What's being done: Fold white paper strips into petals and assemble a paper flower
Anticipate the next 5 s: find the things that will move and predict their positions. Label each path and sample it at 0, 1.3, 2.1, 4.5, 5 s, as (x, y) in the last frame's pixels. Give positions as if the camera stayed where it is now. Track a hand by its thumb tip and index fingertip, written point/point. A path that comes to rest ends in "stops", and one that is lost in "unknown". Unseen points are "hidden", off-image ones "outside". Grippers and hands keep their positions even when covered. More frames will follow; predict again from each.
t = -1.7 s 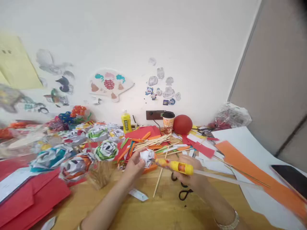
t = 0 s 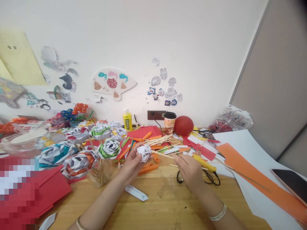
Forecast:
white and orange paper flower: (144, 153) (146, 153) (147, 154) (194, 203) (187, 199)
wooden skewer: (177, 160) (181, 164) (187, 166) hidden hidden
left hand: (140, 153)/(143, 143) (149, 157)/(146, 146) (150, 157)/(148, 149) (200, 204)/(202, 179) (194, 198)/(193, 175)
right hand: (178, 159)/(172, 155) (177, 161)/(175, 166) (178, 162)/(177, 168) unknown

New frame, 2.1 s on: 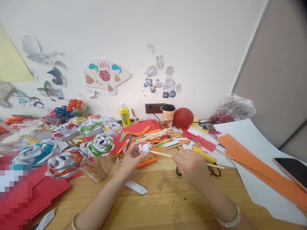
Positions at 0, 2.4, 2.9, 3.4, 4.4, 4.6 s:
white and orange paper flower: (144, 149) (192, 200) (184, 197) (148, 168) (49, 103) (64, 124)
wooden skewer: (185, 160) hidden hidden hidden (47, 135) hidden
left hand: (147, 151)/(144, 144) (198, 203)/(200, 178) (192, 196)/(190, 173) (159, 190)/(135, 141) (25, 107)/(41, 92) (59, 132)/(69, 120)

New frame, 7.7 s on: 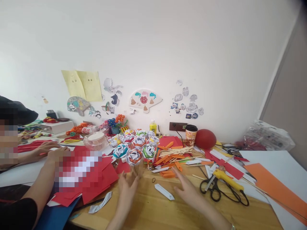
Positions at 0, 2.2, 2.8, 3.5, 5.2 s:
folded white paper strip: hidden (164, 155) (174, 166) (168, 166) (167, 169)
left hand: (136, 178)/(128, 174) (167, 155)/(167, 161) (179, 163)/(178, 170) (167, 159)/(167, 162) unknown
right hand: (177, 188)/(172, 168) (195, 157)/(192, 157) (177, 160)/(175, 163) (197, 156)/(198, 153) (198, 151)/(198, 149)

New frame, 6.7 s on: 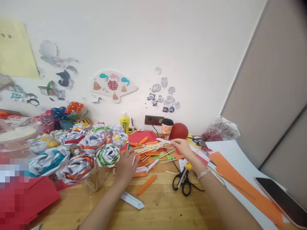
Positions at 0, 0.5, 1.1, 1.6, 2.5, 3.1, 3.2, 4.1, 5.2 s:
yellow hot glue gun: (189, 167) (189, 167) (189, 167) (189, 167) (189, 167) (189, 167) (189, 167) (189, 167) (209, 174)
folded white paper strip: (164, 141) (144, 161) (147, 166) (147, 163) (147, 166) (145, 164) (147, 163) (142, 165) (139, 165)
left hand: (137, 157)/(139, 154) (146, 161)/(149, 162) (150, 161)/(151, 170) (148, 159)/(146, 163) (150, 162)/(148, 165) (145, 156)/(146, 157) (145, 157)/(147, 156) (141, 155)/(138, 161) (137, 153)/(136, 158)
right hand: (171, 142)/(169, 143) (154, 164)/(151, 166) (153, 167)/(151, 171) (153, 167)/(148, 165) (150, 169)/(147, 174) (147, 166)/(148, 167) (148, 164)/(148, 165) (151, 165)/(149, 162) (215, 178)/(210, 172)

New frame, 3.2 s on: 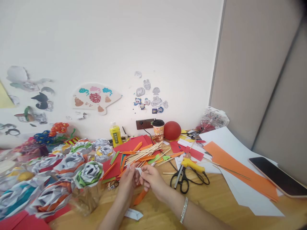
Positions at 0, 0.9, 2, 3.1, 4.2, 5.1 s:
yellow hot glue gun: (192, 165) (192, 165) (205, 166) (206, 168) stops
folded white paper strip: (139, 171) (135, 174) (132, 174) (142, 182) (141, 179) (135, 195)
folded white paper strip: hidden hidden (184, 162) (162, 163) (152, 178) (152, 169)
left hand: (136, 165)/(140, 163) (132, 163)/(131, 170) (128, 163)/(129, 167) (140, 168)/(139, 176) (149, 174)/(145, 178) (139, 166)/(140, 175)
right hand: (140, 172)/(141, 173) (144, 172)/(143, 169) (211, 169)/(206, 164) (164, 167)/(163, 164) (152, 177)/(151, 183) (158, 173)/(154, 173)

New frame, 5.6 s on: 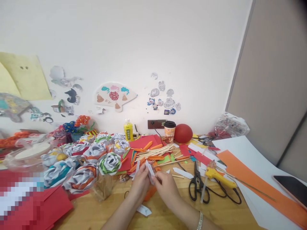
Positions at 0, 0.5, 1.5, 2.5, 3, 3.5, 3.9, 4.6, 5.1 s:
folded white paper strip: (147, 169) (153, 169) (150, 169) (133, 166) (148, 166) (154, 172) (155, 173) (154, 174) (157, 169)
folded white paper strip: (151, 171) (156, 177) (153, 173) (133, 167) (148, 166) (154, 172) (155, 173) (154, 174) (157, 170)
folded orange paper strip: hidden hidden (159, 169) (158, 169) (156, 162) (162, 172) (162, 169) (162, 172) (158, 176)
left hand: (151, 166)/(152, 163) (158, 170)/(156, 170) (154, 166)/(154, 167) (135, 167)/(132, 173) (154, 167)/(150, 176) (160, 176)/(160, 183) (162, 177)/(159, 182) (163, 178)/(159, 183) (158, 172)/(161, 175)
right hand: (153, 176)/(154, 184) (159, 176)/(159, 183) (155, 180)/(153, 176) (157, 177)/(154, 180) (160, 169)/(157, 169) (164, 168)/(166, 175) (160, 173)/(160, 172) (165, 164)/(164, 173) (160, 168)/(162, 174)

